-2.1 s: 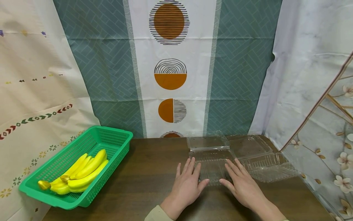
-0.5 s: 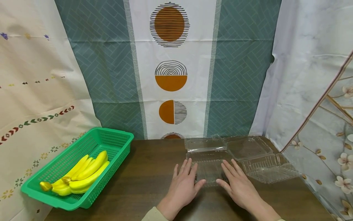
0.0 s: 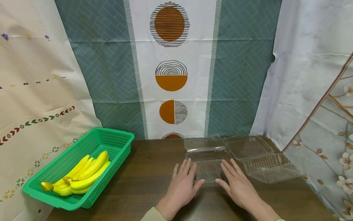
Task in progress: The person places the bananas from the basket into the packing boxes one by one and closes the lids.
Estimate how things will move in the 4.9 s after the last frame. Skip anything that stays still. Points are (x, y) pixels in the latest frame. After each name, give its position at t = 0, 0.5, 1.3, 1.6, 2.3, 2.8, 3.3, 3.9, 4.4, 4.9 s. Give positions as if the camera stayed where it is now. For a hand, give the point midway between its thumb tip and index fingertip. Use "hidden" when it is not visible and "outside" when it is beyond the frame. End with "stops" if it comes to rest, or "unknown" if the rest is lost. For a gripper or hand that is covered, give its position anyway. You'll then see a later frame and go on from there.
clear plastic clamshell box: (207, 161) (204, 161) (199, 161) (197, 161) (192, 161) (189, 161) (185, 162) (181, 162) stops
left hand: (198, 173) (195, 173) (190, 172) unknown

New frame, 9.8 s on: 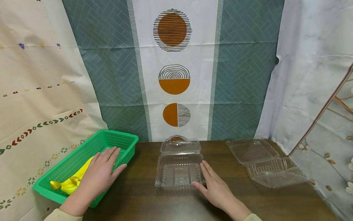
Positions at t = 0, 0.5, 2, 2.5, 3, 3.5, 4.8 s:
left hand: (120, 160) (109, 159) (101, 164) (103, 167) (102, 169) (101, 170) (99, 167)

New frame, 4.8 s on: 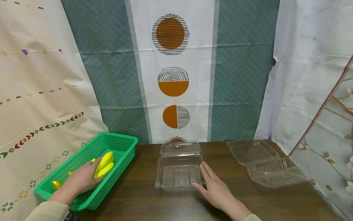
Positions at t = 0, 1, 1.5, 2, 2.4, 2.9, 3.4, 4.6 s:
bunch of yellow bananas: (95, 171) (96, 157) (103, 153) (116, 152) (124, 151) (137, 151) (141, 154) (163, 157)
left hand: (99, 169) (100, 155) (106, 150) (118, 149) (126, 150) (140, 150) (144, 153) (165, 156)

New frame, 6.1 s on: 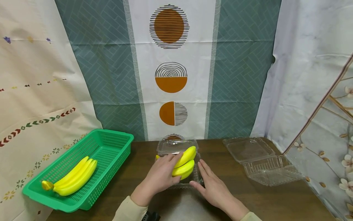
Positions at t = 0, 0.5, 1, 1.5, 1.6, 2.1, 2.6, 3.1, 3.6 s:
bunch of yellow bananas: (178, 165) (179, 168) (179, 168) (179, 170) stops
left hand: (180, 165) (182, 168) (181, 168) (182, 171) (182, 171) (182, 173) (182, 173) (182, 173) (183, 170)

